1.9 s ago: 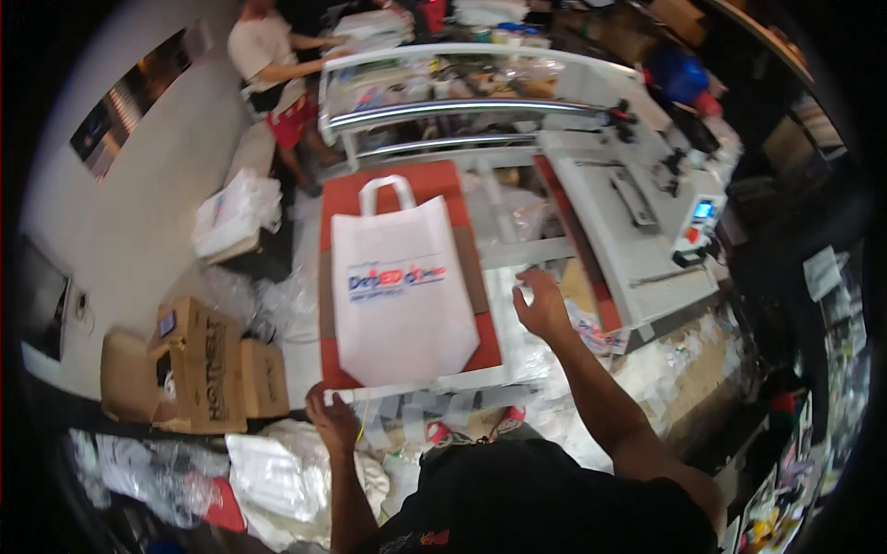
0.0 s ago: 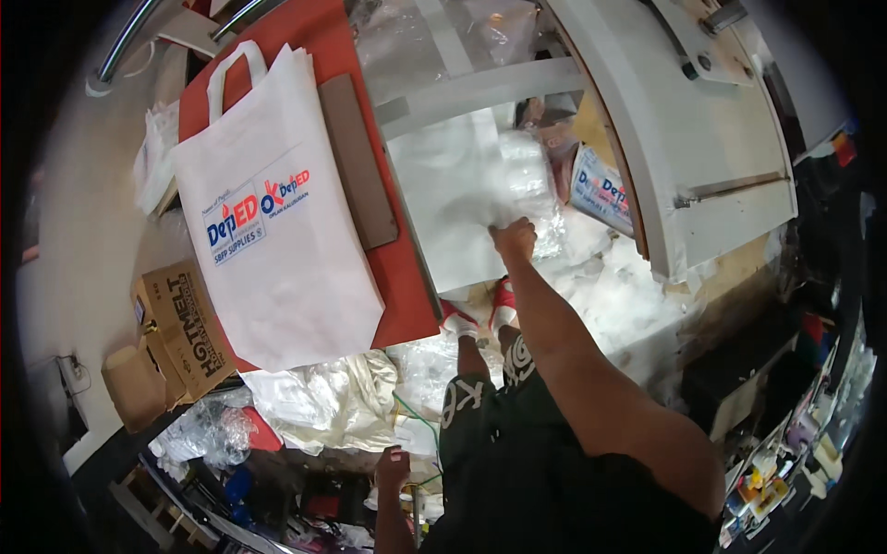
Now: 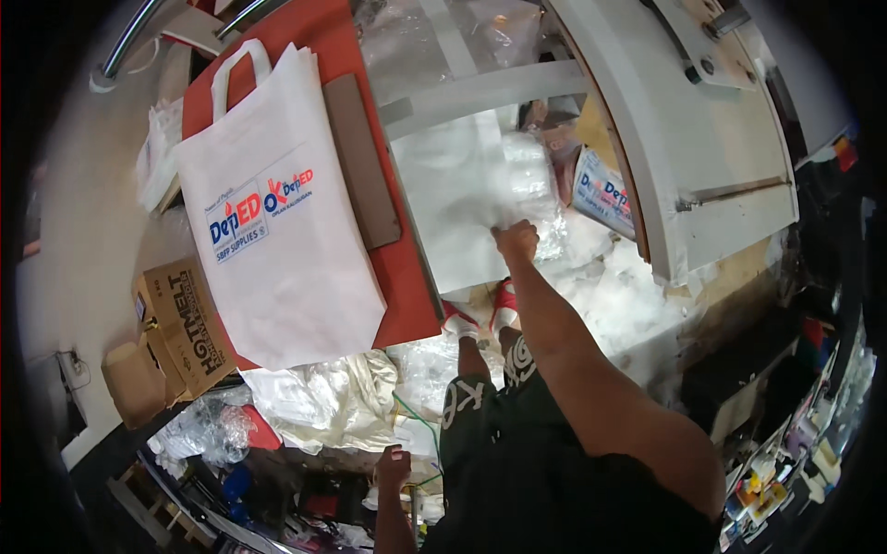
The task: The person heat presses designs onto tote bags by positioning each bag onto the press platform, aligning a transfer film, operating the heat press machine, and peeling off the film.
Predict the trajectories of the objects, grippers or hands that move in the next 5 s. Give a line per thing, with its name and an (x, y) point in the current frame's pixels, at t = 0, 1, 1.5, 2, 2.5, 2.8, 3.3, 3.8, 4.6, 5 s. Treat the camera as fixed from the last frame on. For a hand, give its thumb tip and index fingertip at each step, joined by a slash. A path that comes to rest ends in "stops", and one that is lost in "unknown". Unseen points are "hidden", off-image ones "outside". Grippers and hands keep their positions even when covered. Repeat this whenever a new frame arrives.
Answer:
white tote bag: (449, 202) (339, 470) (265, 229) (271, 219) (282, 213) (270, 220) (282, 211) stops
left hand: (405, 452)/(398, 447) (206, 425)/(159, 392) (213, 263)/(201, 234) (249, 263)/(222, 233) (281, 268)/(258, 229) (278, 269)/(255, 229) (251, 268)/(233, 236) (250, 264)/(233, 227) (258, 260)/(239, 224) (258, 261)/(240, 226)
right hand: (495, 228)/(518, 228) (501, 455)/(492, 407) (330, 196)/(329, 174) (335, 224)/(335, 192) (232, 120)/(240, 70) (247, 114)/(263, 86) (583, 219)/(599, 205) (599, 200)/(615, 165) (609, 193)/(622, 171) (618, 185)/(632, 182)

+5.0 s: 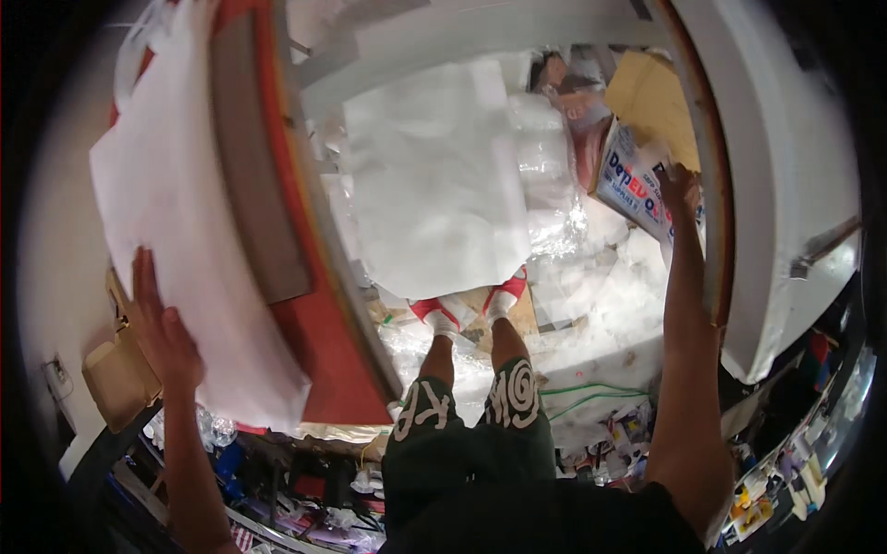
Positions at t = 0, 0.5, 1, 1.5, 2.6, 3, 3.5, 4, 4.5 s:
DepED logo transfer film: (654, 180) outside (106, 312) (148, 233) (139, 237) (117, 267) (117, 267) (117, 267) hidden
sliding heat press head with control panel: (783, 180) (783, 180) (783, 180) (783, 180) (783, 180) (783, 180) (793, 43) outside (99, 219)
left hand: (167, 305)/(146, 252) (210, 435)/(137, 352) (133, 270)/(128, 247) (140, 235)/(133, 215) (155, 304)/(133, 277) (133, 357)/(109, 345) (220, 410)/(219, 410) (312, 415)/(309, 407) (401, 458)/(398, 453)
right hand: (654, 176)/(670, 173) (513, 511)/(513, 474) (151, 300)/(109, 196) (246, 264)/(226, 177) (239, 264)/(232, 169) unknown

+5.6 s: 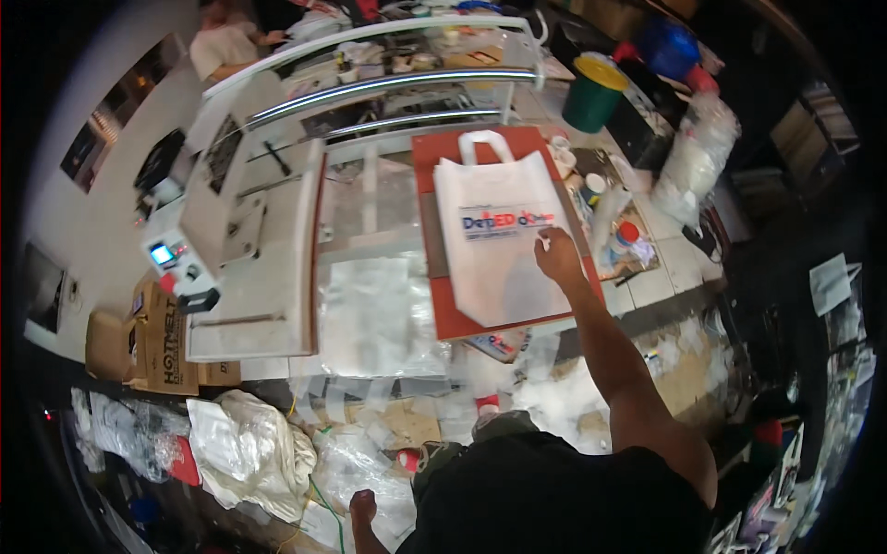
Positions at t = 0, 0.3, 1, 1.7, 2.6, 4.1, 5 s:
white tote bag: (371, 316) (371, 316) (371, 316) (368, 315) (374, 365) (533, 203) (518, 224)
DepED logo transfer film: (504, 222) (505, 221) (441, 354) hidden hidden hidden hidden
left hand: (369, 495)/(370, 499) (383, 490)/(382, 492) (385, 486)/(386, 486) outside (337, 443)/(360, 444) (509, 151)/(483, 117) (455, 225)/(447, 210)
right hand: (537, 243)/(540, 234) (544, 205)/(548, 197) (475, 394)/(474, 390) (394, 346)/(414, 341) (422, 394)/(424, 382) (577, 226)/(558, 218) (569, 210)/(560, 199)

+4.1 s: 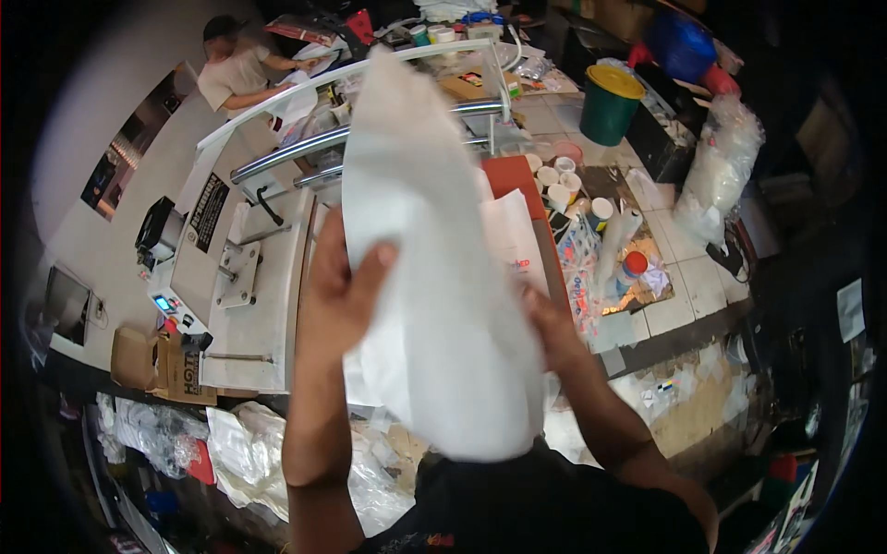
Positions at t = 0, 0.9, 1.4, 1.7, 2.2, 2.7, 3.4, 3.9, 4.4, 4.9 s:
white tote bag: (437, 291) (479, 280) (478, 280) (477, 274) (471, 275) (477, 294) stops
DepED logo transfer film: hidden hidden hidden hidden hidden hidden (482, 377) (501, 388) (492, 358) (476, 304)
left hand: (384, 250)/(368, 206) (418, 278)/(412, 262) (452, 308)/(443, 283) (476, 315)/(467, 286) (476, 314)/(466, 284) (388, 416)/(383, 402) (423, 551)/(419, 545) (420, 528)/(415, 520) (418, 496)/(413, 489) (378, 388)/(373, 382)
right hand: (525, 292)/(516, 276) (542, 258)/(533, 245) (523, 289)/(524, 272) (465, 240)/(477, 214) (473, 206)/(494, 198) (538, 403)/(547, 402) (493, 379)/(509, 354) (510, 355)/(510, 342) (509, 383)/(508, 376) (513, 285)/(510, 275)

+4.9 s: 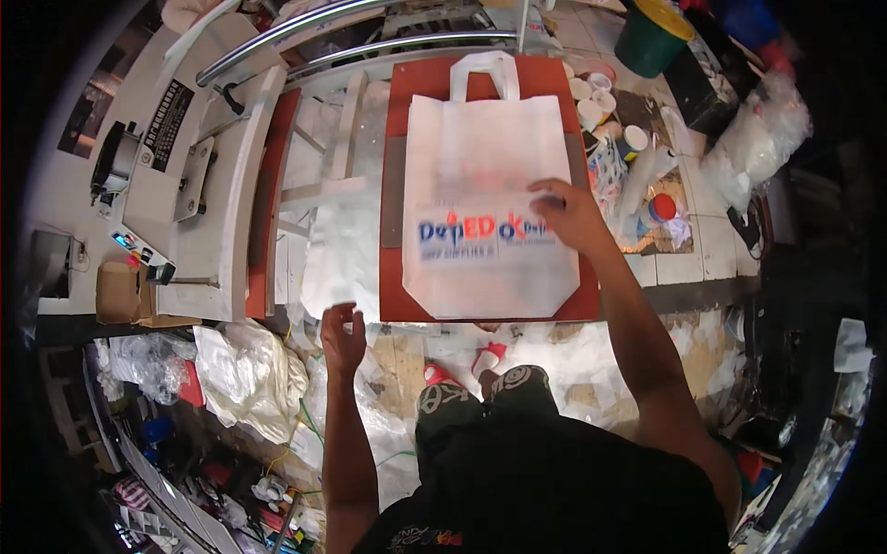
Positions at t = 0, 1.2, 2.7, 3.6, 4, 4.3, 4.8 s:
DepED logo transfer film: hidden hidden (219, 222) (219, 222) (219, 222) (243, 215) (246, 213)
DepED logo transfer film: (485, 231) (492, 193) (492, 193) hidden hidden hidden hidden
sliding heat press head with control panel: (187, 187) (187, 187) (308, 208) (416, 170) (349, 177) stops
left hand: (358, 316)/(353, 308) (414, 228)/(401, 196) (262, 391)/(252, 376) (274, 391)/(273, 389) (240, 380)/(242, 381) (235, 393)/(237, 396) (232, 387)/(233, 387)
right hand: (533, 210)/(530, 196) (558, 227)/(579, 196) (290, 283)/(299, 250) (418, 259)/(431, 258) (251, 218)/(258, 203) (278, 195)/(291, 184) (283, 185)/(291, 170)

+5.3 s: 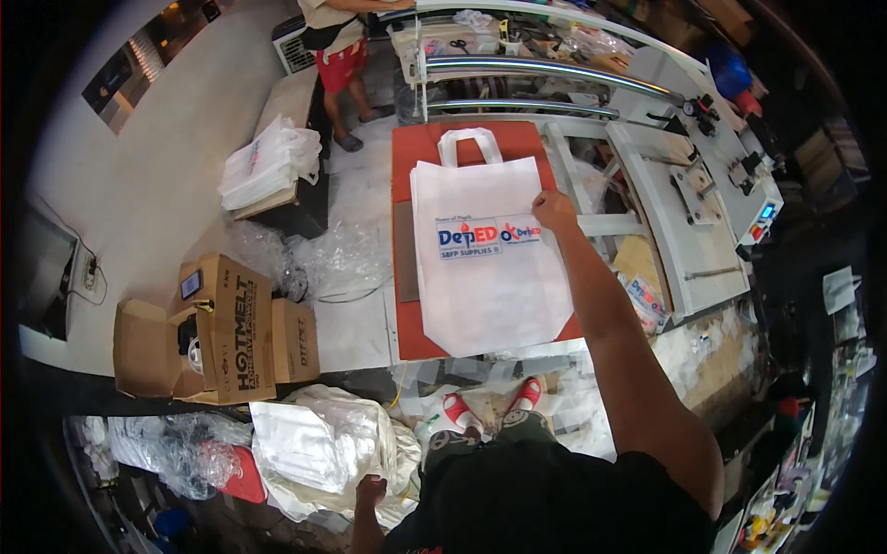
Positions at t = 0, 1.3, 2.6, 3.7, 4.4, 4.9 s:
white tote bag: hidden (529, 302) (553, 344) (591, 331) (644, 391) (551, 321)
left hand: (382, 479)/(378, 481) (436, 487)/(429, 485) (519, 373)/(515, 368) (501, 337)/(495, 333) (590, 398)/(569, 380) (459, 309)/(431, 267)
right hand: (536, 209)/(537, 205) (571, 326)/(581, 325) (600, 348)/(606, 339) (616, 325)/(619, 324) (714, 340)/(718, 301) (675, 304)/(677, 297)

